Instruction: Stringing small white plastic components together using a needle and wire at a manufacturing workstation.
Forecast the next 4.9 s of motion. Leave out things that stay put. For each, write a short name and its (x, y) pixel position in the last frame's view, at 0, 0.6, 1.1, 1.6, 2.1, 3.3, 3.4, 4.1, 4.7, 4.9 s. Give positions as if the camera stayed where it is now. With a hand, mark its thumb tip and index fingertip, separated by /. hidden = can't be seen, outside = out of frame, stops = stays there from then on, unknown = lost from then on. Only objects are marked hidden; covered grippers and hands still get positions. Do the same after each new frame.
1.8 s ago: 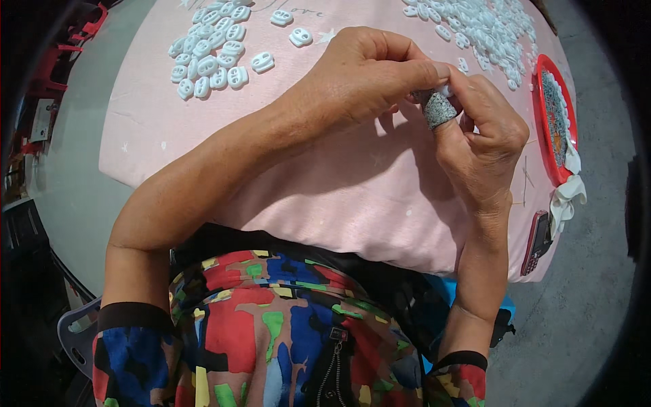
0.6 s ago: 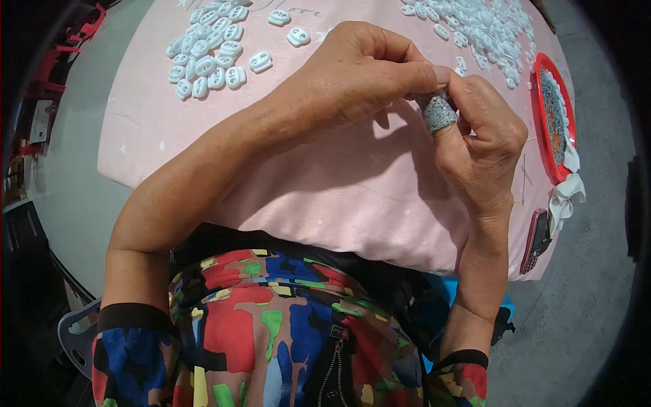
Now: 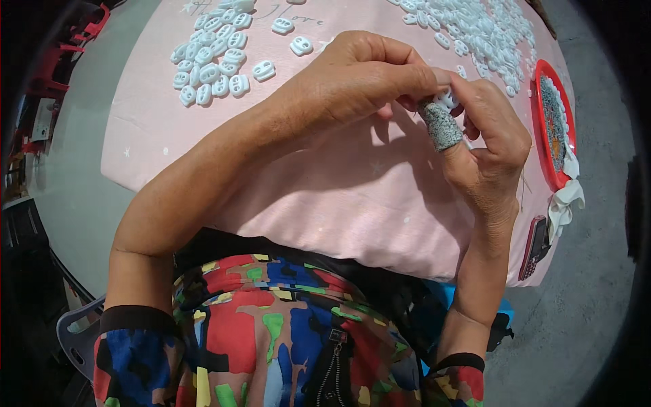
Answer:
white two-hole cord lock: (446, 99) (443, 98) (437, 103) (432, 105) (431, 103) (438, 92) (439, 92) hidden hidden hidden
left hand: (442, 84)/(432, 100) (440, 86)/(431, 104) (439, 90)/(428, 101) (433, 90)/(416, 102) (429, 92)/(418, 100) (433, 81)/(422, 95) (433, 79)/(422, 93) (374, 34)/(371, 43) (379, 23)/(382, 27) (431, 121)/(429, 106)
right hand: (438, 117)/(443, 76) (442, 117)/(441, 75) (445, 121)/(439, 82) (434, 120)/(435, 96) (432, 117)/(436, 96) (448, 117)/(444, 81) (448, 117)/(444, 81) (470, 117)/(461, 98) (499, 130)/(488, 113) (507, 130)/(495, 109)

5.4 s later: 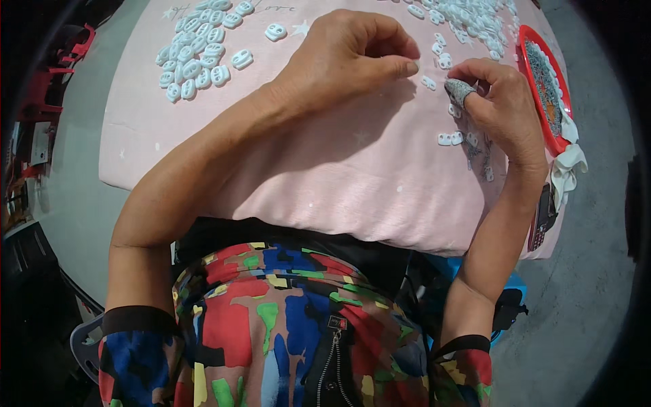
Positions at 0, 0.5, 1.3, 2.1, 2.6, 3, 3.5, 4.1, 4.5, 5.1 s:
small flat white plastic insert: (416, 71) (408, 46) hidden hidden (414, 40) (415, 47) (414, 46) (410, 49) (406, 45) (407, 45)
left hand: (413, 69)/(406, 64) (422, 45)/(418, 46) (414, 55)/(411, 65) (418, 42)/(418, 52) (420, 36)/(420, 44) (422, 40)/(421, 48) (416, 41)/(412, 47) (410, 47)/(412, 50) (399, 48)/(404, 48) (401, 46)/(406, 51)
right hand: (473, 93)/(460, 78) (450, 78)/(441, 63) (426, 72)/(417, 60) (437, 70)/(415, 57) (437, 67)/(425, 58) (429, 71)/(424, 62) (432, 70)/(420, 63) (430, 74)/(414, 68) (421, 63)/(413, 59) (423, 61)/(415, 58)

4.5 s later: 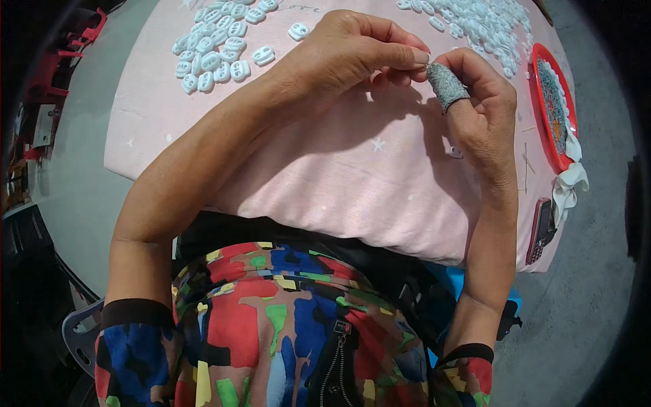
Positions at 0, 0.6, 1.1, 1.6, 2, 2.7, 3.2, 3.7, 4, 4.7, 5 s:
white oval cord lock housing: hidden hidden hidden (438, 45) (442, 52) (440, 54) (447, 55) (443, 55) stops
tiny metal spring: hidden (426, 67) (426, 56) (426, 45) (428, 48) (429, 44) (430, 42) (433, 48) (432, 48) (432, 50) hidden
left hand: (423, 60)/(425, 60) (424, 58)/(427, 63) (426, 52)/(426, 59) (419, 37)/(420, 44) (420, 41)/(420, 47) (429, 49)/(430, 54) (435, 27)/(429, 35) (424, 43)/(422, 45) stops
right hand: (440, 76)/(433, 71) (442, 74)/(435, 70) (453, 69)/(441, 59) (466, 67)/(450, 39) (460, 69)/(450, 46) (451, 69)/(437, 52) (466, 74)/(447, 49) (458, 71)/(443, 48) stops

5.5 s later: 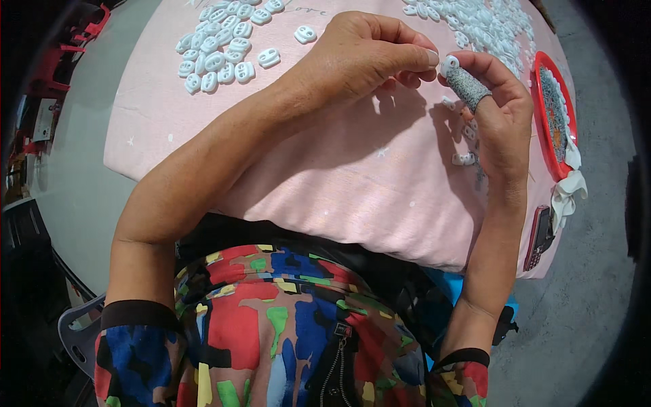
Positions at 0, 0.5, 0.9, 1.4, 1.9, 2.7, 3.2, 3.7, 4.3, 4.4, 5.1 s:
white oval cord lock housing: (449, 65) (448, 67) (447, 67) (449, 67) (453, 65) (446, 67) (445, 66) (444, 65) (447, 62) (450, 63) (460, 73)
left hand: (432, 60)/(432, 63) (432, 60)/(431, 65) (444, 55)/(439, 61) (438, 59)/(438, 66) (440, 60)/(439, 62) (437, 64)/(431, 64) (435, 62)/(433, 63) (437, 61)/(432, 62) (438, 67)/(433, 70) (441, 66)/(437, 69) (447, 66)/(444, 74)
right hand: (461, 75)/(451, 56) (462, 83)/(449, 61) (454, 75)/(448, 59) (463, 81)/(450, 59) (472, 85)/(456, 58) (463, 85)/(450, 59) (456, 80)/(446, 58) (451, 79)/(444, 57) (459, 82)/(448, 55) (462, 80)/(453, 50) (470, 89)/(461, 54)

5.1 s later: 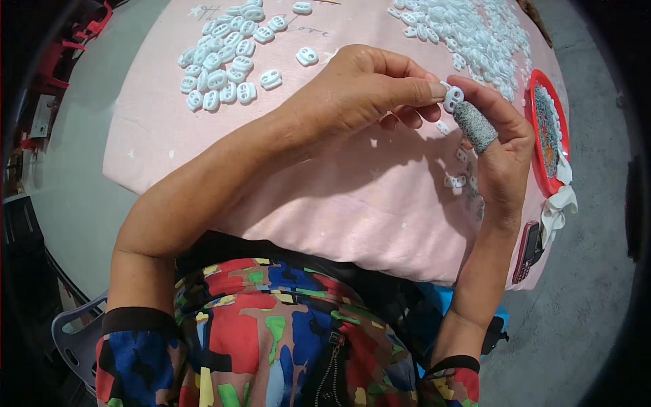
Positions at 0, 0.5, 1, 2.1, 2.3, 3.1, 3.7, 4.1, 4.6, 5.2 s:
white oval cord lock housing: (454, 99) (451, 104) (445, 114) (431, 116) (438, 111) (433, 110) (444, 107) (438, 109) (435, 110) (431, 115)
small flat white plastic insert: (446, 86) (447, 87) hidden hidden (435, 99) (430, 101) (441, 95) (437, 98) (434, 100) (429, 105)
left hand: (442, 93)/(438, 100) (445, 93)/(434, 104) (448, 97)/(425, 117) (436, 105)/(416, 116) (435, 114)/(425, 118) (422, 108)/(412, 113) (436, 99)/(426, 107) (433, 99)/(428, 107) (429, 108)/(421, 109) (421, 112)/(412, 111)
right hand: (463, 114)/(456, 79) (455, 117)/(451, 79) (445, 130)/(446, 85) (431, 129)/(428, 87) (435, 126)/(436, 88) (438, 127)/(432, 92) (443, 121)/(440, 86) (436, 126)/(434, 84) (438, 127)/(435, 89) (428, 124)/(435, 112)

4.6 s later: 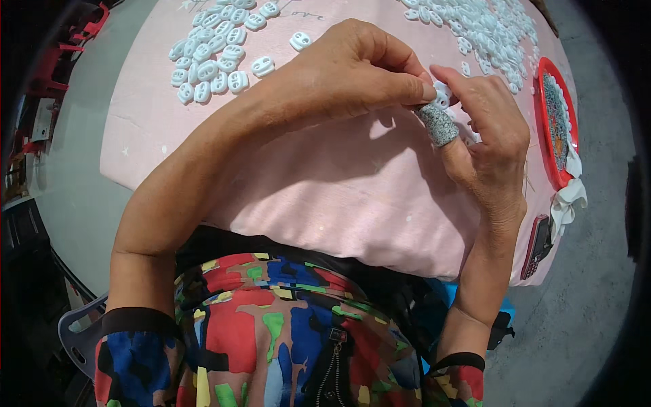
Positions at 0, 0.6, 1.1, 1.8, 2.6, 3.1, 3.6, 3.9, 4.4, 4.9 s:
white oval cord lock housing: (440, 98) (436, 103) (428, 104) (437, 88) (439, 82) (439, 76) (438, 74) (435, 70) (436, 65) (399, 88)
small flat white plastic insert: (438, 88) (434, 93) (427, 96) (437, 87) (450, 77) (466, 75) (463, 81) (460, 80) (453, 85) (447, 86)
tiny metal spring: hidden hidden hidden hidden hidden (454, 78) (451, 81) (449, 76) (445, 79) (440, 77)
left hand: (433, 96)/(425, 97) (425, 101)/(415, 99) (419, 101)/(409, 99) (445, 75)/(443, 90) (446, 77)/(441, 78) (450, 80)/(443, 79) (450, 65)/(447, 73) (443, 56)/(444, 70) (442, 60)/(440, 61) (425, 74)/(413, 75)
right hand: (444, 116)/(439, 75) (433, 113)/(440, 101) (428, 115)/(436, 109) (443, 108)/(438, 75) (466, 99)/(451, 71) (484, 102)/(470, 65) (480, 103)/(468, 72) (475, 98)/(465, 63) (467, 103)/(457, 80) (467, 99)/(451, 81)

